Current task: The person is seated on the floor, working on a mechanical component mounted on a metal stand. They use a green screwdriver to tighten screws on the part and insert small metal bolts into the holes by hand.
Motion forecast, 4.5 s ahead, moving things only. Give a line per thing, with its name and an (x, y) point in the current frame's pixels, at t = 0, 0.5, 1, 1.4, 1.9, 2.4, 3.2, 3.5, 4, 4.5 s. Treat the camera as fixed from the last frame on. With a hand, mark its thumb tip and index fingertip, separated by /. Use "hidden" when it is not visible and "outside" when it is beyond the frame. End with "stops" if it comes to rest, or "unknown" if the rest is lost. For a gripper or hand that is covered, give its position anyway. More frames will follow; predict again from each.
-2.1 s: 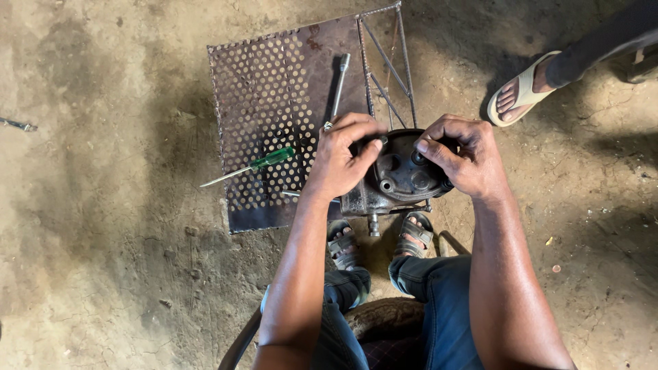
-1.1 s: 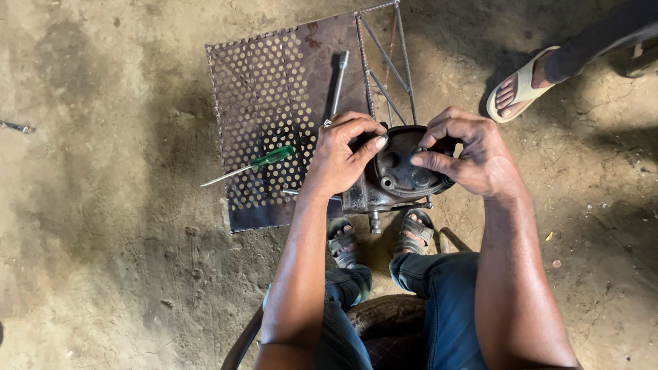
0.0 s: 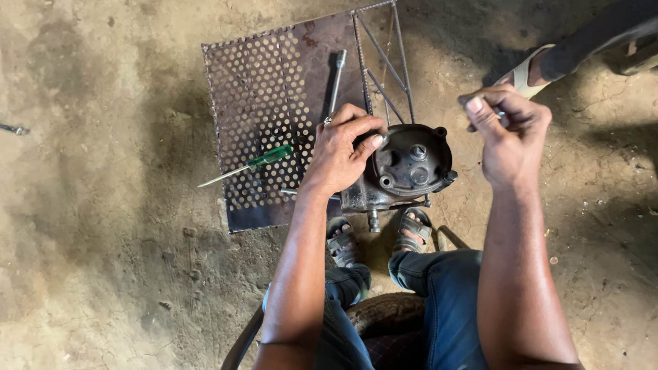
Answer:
left hand: (381, 141)/(382, 128) (391, 143)/(381, 131) (357, 135)/(353, 124) (303, 148)/(297, 132) (303, 140)/(295, 136) (399, 147)/(385, 138) (380, 134)/(374, 124) stops
right hand: (458, 109)/(460, 110) (440, 121)/(442, 116) (441, 117)/(445, 115) (444, 111)/(449, 110) (444, 111)/(450, 107) (403, 158)/(401, 131) (445, 130)/(445, 117) (446, 132)/(441, 117) (435, 132)/(442, 123) (434, 135)/(441, 122)

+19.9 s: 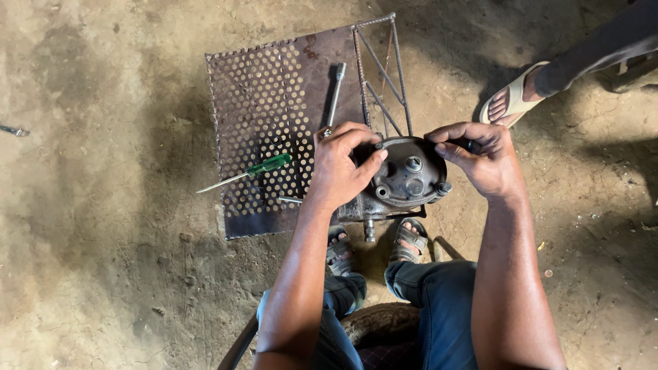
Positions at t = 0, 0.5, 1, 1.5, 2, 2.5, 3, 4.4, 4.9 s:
left hand: (383, 153)/(377, 144) (382, 153)/(377, 144) (381, 155)/(377, 143) (385, 156)/(377, 144) (382, 157)/(379, 142) outside outside/(568, 367) (386, 155)/(382, 136) (384, 153)/(374, 142)

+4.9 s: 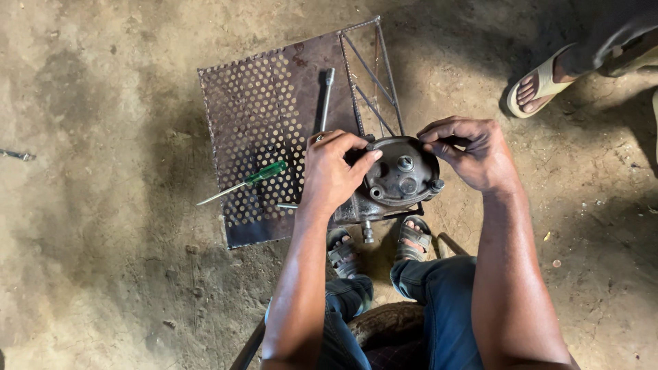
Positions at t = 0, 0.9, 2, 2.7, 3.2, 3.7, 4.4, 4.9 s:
small metal bolt: (371, 147) (374, 150) (372, 150) (371, 149) (371, 139) (382, 139) (389, 140) (388, 139)
small metal bolt: (425, 143) (429, 123) (423, 122) (419, 124) (416, 135) (401, 142) stops
left hand: (376, 154)/(366, 144) (377, 155)/(372, 146) (377, 158)/(368, 144) (377, 156)/(368, 149) (371, 147)/(376, 133) (381, 144)/(384, 121) (390, 148)/(390, 114) (390, 145)/(374, 107)
right hand: (427, 147)/(424, 137) (436, 125)/(437, 113) (430, 121)/(432, 111) (427, 121)/(427, 114) (423, 134)/(423, 122) (407, 146)/(404, 135) (409, 142)/(404, 132) (400, 155)/(395, 130)

